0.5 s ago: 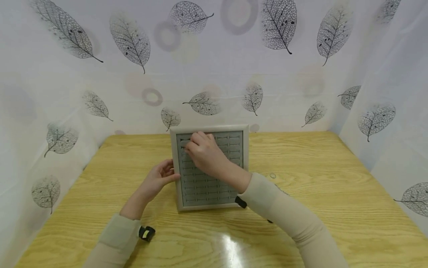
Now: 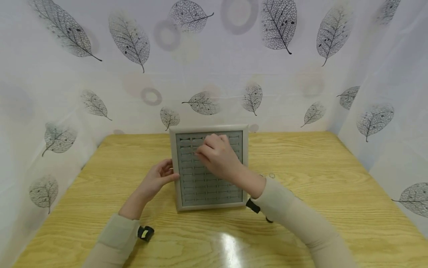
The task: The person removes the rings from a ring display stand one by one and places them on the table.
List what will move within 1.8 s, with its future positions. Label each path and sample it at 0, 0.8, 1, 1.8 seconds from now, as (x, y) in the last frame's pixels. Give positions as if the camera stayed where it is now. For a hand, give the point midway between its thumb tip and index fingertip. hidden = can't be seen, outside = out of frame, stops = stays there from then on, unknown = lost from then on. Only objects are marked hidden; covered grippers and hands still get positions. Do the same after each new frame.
small gold ring: (196, 153) (266, 185) (275, 197) (282, 214)
right hand: (196, 154) (267, 188) (275, 201) (285, 220)

